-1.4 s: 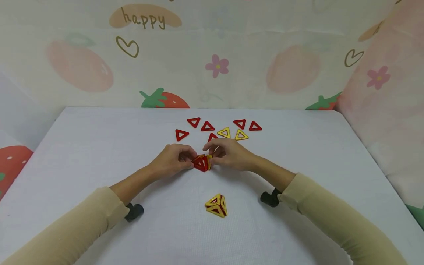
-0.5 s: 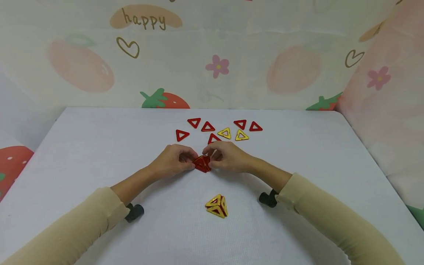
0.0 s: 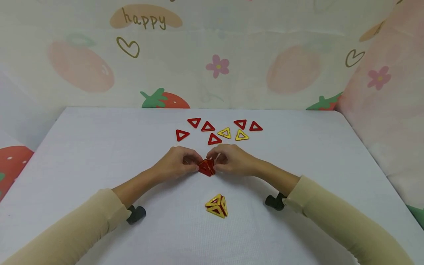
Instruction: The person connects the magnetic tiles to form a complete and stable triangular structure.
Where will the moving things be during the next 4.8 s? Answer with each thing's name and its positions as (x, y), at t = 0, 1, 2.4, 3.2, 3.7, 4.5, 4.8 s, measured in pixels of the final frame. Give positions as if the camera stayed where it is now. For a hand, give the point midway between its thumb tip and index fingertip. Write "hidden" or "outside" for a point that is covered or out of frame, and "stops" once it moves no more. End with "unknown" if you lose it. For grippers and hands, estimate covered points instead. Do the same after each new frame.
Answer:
red magnetic tile pyramid: (207, 167) (215, 178) (217, 183) stops
left hand: (200, 163) (209, 172) (203, 152) (205, 138) stops
right hand: (209, 160) (215, 170) (224, 145) (226, 129) (225, 129) (222, 132) (220, 134)

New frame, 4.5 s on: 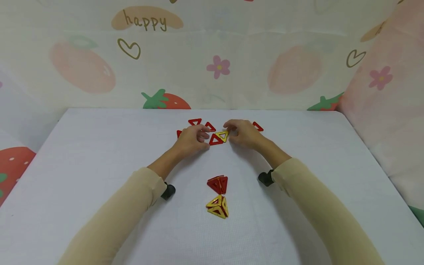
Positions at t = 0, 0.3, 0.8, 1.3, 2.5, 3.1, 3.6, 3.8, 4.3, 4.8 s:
red triangular magnetic tile: (215, 140) (213, 141) (210, 143) (209, 143) stops
yellow triangular magnetic tile: (223, 136) (221, 138) (219, 141) (217, 142) (212, 144) stops
right hand: (223, 133) (221, 134) (217, 137) (216, 138) (212, 140) (211, 140) (211, 141) (211, 138) (210, 125) (208, 123)

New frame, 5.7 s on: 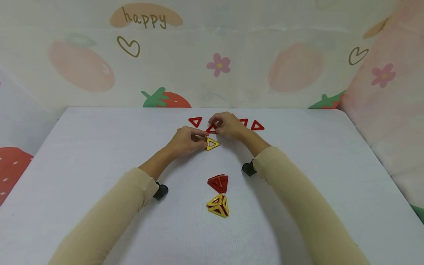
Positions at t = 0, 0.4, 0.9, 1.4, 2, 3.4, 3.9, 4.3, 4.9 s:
red triangular magnetic tile: (212, 130) (214, 133) (215, 137) (215, 137) (215, 138) (213, 140) stops
right hand: (210, 127) (211, 131) (214, 134) (214, 134) (215, 131) (211, 138) (211, 137) (209, 138) (211, 141)

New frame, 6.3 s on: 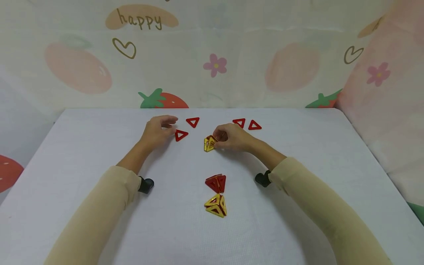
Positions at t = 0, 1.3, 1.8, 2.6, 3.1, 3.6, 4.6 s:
red triangular magnetic tile: (181, 135) (184, 139) (192, 141) (199, 144) (199, 144) (199, 144) (203, 144)
left hand: (176, 125) (183, 134) (190, 137) (194, 139) (195, 139) (195, 137) (202, 133)

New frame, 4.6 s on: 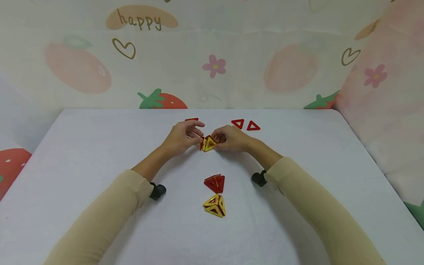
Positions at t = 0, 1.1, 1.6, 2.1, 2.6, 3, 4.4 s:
yellow triangular magnetic tile: (209, 146) (209, 145) (209, 146) (209, 150) (212, 156) (213, 160) (216, 164)
red triangular magnetic tile: (202, 144) (204, 143) (204, 144) (205, 149) (206, 155) (208, 159) (208, 164)
left hand: (201, 133) (203, 135) (202, 138) (202, 142) (204, 147) (205, 151) (201, 147)
right hand: (210, 143) (210, 144) (211, 143) (212, 147) (212, 152) (213, 155) (219, 153)

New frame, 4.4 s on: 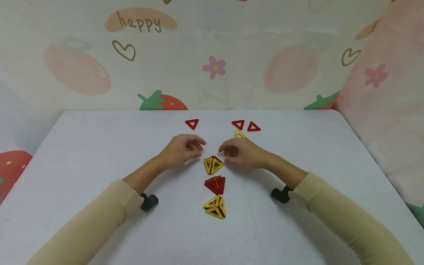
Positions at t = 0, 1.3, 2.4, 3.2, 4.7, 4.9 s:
red triangular magnetic tile: (192, 124) (192, 124) (195, 127) (199, 129) (208, 135) (209, 136)
yellow triangular magnetic tile: (239, 135) (239, 136) (238, 137) (232, 138) (224, 138) (224, 138)
left hand: (201, 148) (186, 122) (192, 124) (194, 127) (204, 130) (204, 130)
right hand: (219, 154) (237, 136) (235, 136) (231, 137) (223, 135) (222, 135)

